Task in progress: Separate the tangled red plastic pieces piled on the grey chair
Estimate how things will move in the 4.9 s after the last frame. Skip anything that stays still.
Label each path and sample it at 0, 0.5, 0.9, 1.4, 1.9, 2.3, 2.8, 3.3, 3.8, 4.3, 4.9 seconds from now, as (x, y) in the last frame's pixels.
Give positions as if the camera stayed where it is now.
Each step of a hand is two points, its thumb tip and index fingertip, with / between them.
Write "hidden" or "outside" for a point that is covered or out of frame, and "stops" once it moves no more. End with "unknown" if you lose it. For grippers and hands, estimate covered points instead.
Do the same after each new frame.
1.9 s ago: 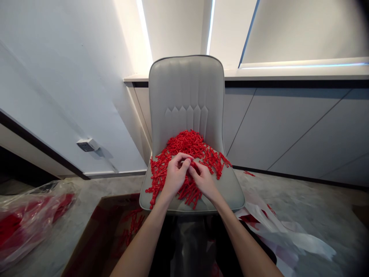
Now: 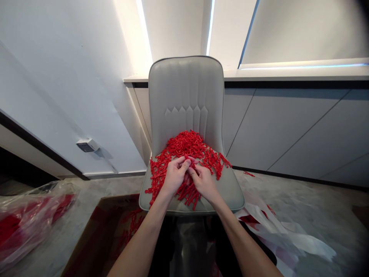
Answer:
red plastic piece: (190, 161) (185, 160) (185, 158) (187, 157) (188, 157) (188, 160) (187, 158) (186, 158) (189, 162) (192, 161) (197, 165)
left hand: (193, 159)/(197, 160) (180, 154)/(182, 152) (193, 162)/(191, 161) (191, 159)/(189, 158) (188, 158)/(189, 158) (191, 158)/(188, 162) (190, 159)/(186, 165) (190, 158)/(186, 165) (183, 156)/(186, 154) (194, 163)/(193, 156) (198, 166)/(197, 165)
right hand: (187, 166)/(187, 177) (189, 164)/(186, 173) (192, 163)/(188, 168) (190, 166)/(185, 166) (193, 168)/(190, 174) (198, 162)/(195, 169) (192, 167)/(190, 173) (190, 167)/(191, 174) (197, 164)/(197, 173) (197, 159)/(198, 169) (201, 158)/(197, 167)

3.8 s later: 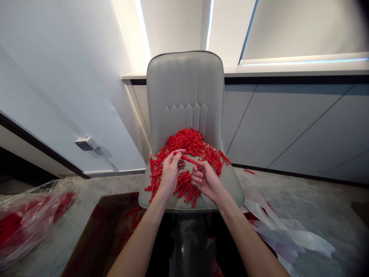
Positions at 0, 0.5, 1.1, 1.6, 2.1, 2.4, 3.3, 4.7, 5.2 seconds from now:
red plastic piece: (189, 160) (192, 159) (197, 162) (193, 160) (193, 162) (196, 165) (193, 162) (192, 164) (192, 168)
left hand: (182, 154)/(186, 152) (194, 161)/(193, 154) (198, 164)/(197, 162) (201, 163)/(204, 159) (205, 165)/(207, 163) (200, 159)/(207, 161) (196, 159)/(195, 159) (193, 159)/(192, 164) (191, 167)/(190, 166)
right hand: (197, 162)/(197, 170) (197, 157)/(198, 167) (201, 156)/(197, 165) (194, 162)/(187, 168) (192, 164)/(191, 174) (196, 160)/(197, 171) (196, 161)/(196, 171) (195, 163)/(194, 167) (193, 162)/(194, 165)

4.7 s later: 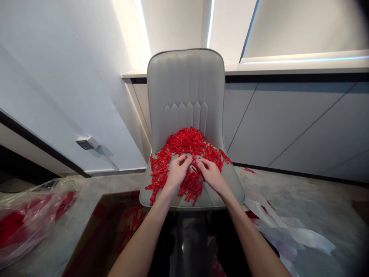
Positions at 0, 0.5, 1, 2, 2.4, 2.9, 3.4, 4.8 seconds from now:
red plastic piece: hidden hidden (219, 165) (221, 162) (198, 161) stops
left hand: (194, 157)/(193, 162) (192, 166)/(191, 165) (188, 174)/(186, 176) (182, 155)/(184, 154) (192, 158)/(195, 157) (193, 161)/(198, 159) stops
right hand: (196, 162)/(195, 166) (193, 161)/(195, 164) (219, 169)/(222, 166) (221, 158)/(219, 157) (203, 159)/(201, 159) (204, 157)/(204, 155) (204, 157)/(204, 155) (203, 159)/(200, 156)

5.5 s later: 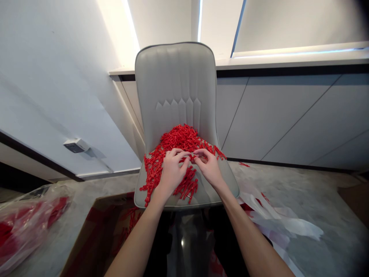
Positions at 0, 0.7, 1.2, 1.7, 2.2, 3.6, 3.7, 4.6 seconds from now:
left hand: (187, 158)/(192, 155) (187, 157)/(192, 156) (189, 160)/(192, 157) (190, 160)/(191, 159) (188, 158)/(190, 157) (156, 156)/(156, 159) (156, 157)/(156, 160) (184, 162)/(188, 159)

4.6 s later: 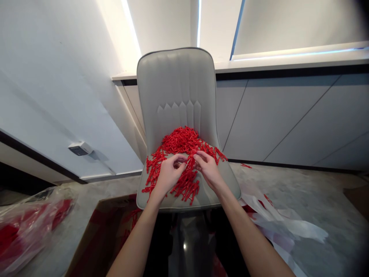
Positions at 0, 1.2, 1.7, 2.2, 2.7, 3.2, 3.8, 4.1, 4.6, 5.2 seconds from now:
left hand: (186, 164)/(189, 161) (189, 167)/(191, 152) stops

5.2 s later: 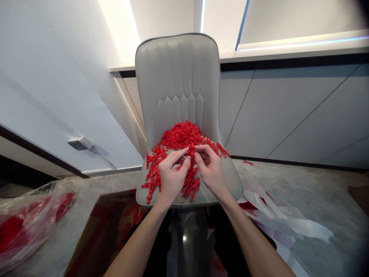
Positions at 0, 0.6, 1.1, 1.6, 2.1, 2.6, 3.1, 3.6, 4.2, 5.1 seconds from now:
red plastic piece: (192, 155) (191, 155) (191, 155) (190, 156) (190, 155) (191, 156) (189, 157) (187, 161) (183, 159) (179, 160)
left hand: (189, 157)/(189, 148) (188, 156)/(189, 148) (188, 157)/(189, 150) (186, 157)/(186, 151) (188, 157)/(188, 152) (188, 159)/(190, 154) (184, 151)/(188, 148) (188, 155)/(191, 154) (180, 151)/(183, 149) (174, 147)/(178, 147)
right hand: (195, 154)/(192, 150) (195, 154)/(193, 150) (194, 155)/(192, 152) (194, 155)/(191, 152) (194, 155)/(191, 152) (194, 156)/(191, 154) (190, 157)/(188, 157) (189, 160)/(187, 160) (182, 166)/(179, 167) (181, 170)/(181, 179)

